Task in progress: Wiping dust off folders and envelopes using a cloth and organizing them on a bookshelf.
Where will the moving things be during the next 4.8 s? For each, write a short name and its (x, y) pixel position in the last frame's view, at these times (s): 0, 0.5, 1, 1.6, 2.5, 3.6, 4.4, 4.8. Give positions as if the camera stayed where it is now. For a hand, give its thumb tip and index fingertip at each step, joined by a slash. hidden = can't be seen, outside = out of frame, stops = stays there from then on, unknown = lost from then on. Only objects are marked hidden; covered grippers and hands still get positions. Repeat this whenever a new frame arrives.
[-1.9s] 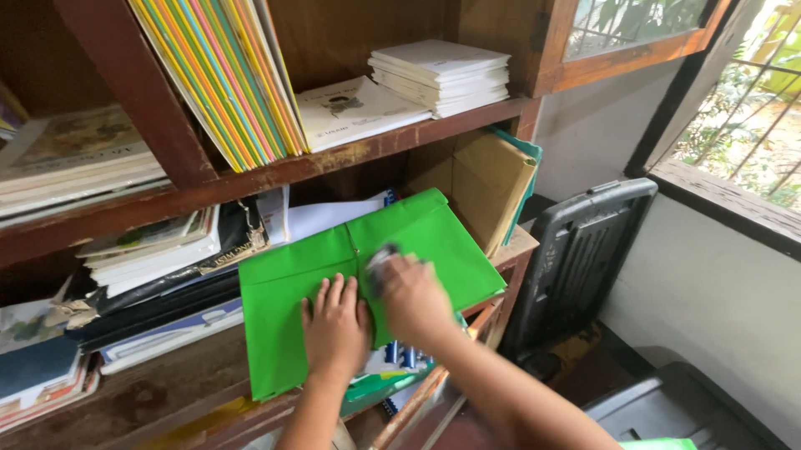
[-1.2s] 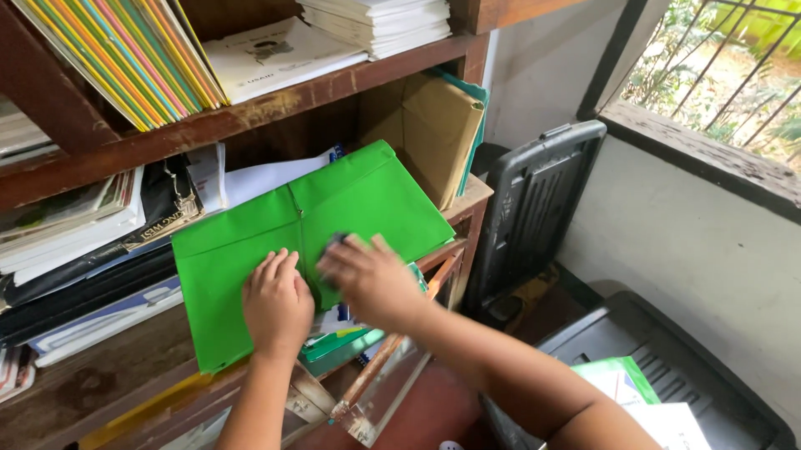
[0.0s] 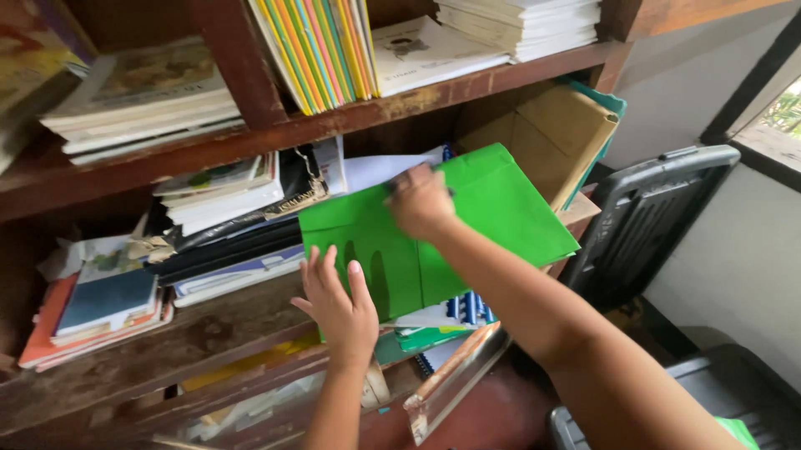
dark patterned cloth: (403, 186) (373, 256) (437, 233) (430, 206) (487, 189) (376, 235) (449, 182) (500, 208)
green string-tied envelope folder: (425, 240) (416, 230) (417, 237) (415, 237) (412, 238) (414, 235) (403, 245) (401, 247)
left hand: (355, 264)/(335, 246) (374, 262)/(355, 236) (421, 229)/(401, 203) (425, 226)/(405, 205) (408, 234)/(394, 217) (371, 248)/(347, 231) (406, 232)/(392, 209) (410, 233)/(392, 209)
right hand: (395, 200)/(403, 187) (391, 292)/(380, 284) (420, 281)/(411, 252) (437, 240)/(425, 214) (478, 204)/(493, 176) (390, 271)/(377, 256) (434, 207)/(436, 192) (491, 237)/(487, 221)

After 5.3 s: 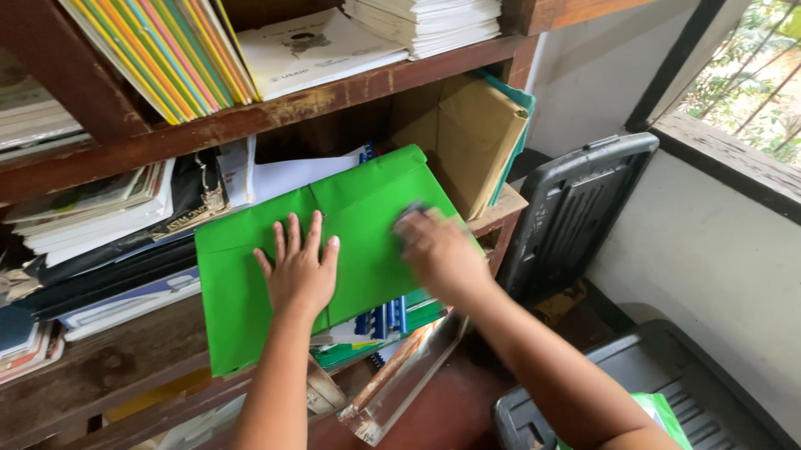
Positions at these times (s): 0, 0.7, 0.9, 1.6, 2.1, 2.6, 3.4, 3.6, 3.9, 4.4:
dark patterned cloth: (411, 219) (419, 184) (396, 202) (436, 210) (419, 172) (451, 215) (401, 284) (410, 285) (380, 301) (390, 300)
left hand: (334, 241)/(318, 215) (334, 238)/(319, 213) (334, 236)/(318, 211) (390, 239)/(372, 197) (394, 237)/(382, 209) (388, 237)/(376, 209) (359, 309)/(360, 278) (346, 308)/(357, 275) (346, 302)/(361, 278) (338, 307)/(361, 277)
right hand: (411, 246)/(410, 248) (412, 213)/(410, 184) (396, 230)/(396, 207) (435, 229)/(440, 194) (415, 194)/(416, 149) (448, 231)/(454, 209) (395, 313)/(396, 281) (411, 310)/(403, 281) (381, 327)/(359, 303) (380, 329)/(362, 319)

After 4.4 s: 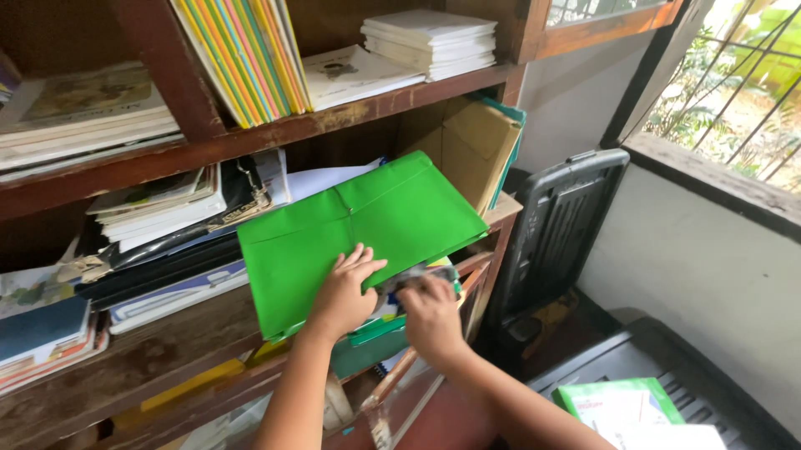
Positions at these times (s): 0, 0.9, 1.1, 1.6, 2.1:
dark patterned cloth: (418, 278) (430, 269) (427, 263) (353, 312) (309, 333)
left hand: (370, 290)/(388, 264) (384, 281)/(383, 263) (380, 285)/(371, 261) (290, 305)/(294, 296) (257, 316)/(271, 298)
right hand: (411, 303)/(395, 295) (434, 285)/(425, 285) (432, 284)/(423, 276) (363, 328)/(344, 319) (314, 351)/(300, 351)

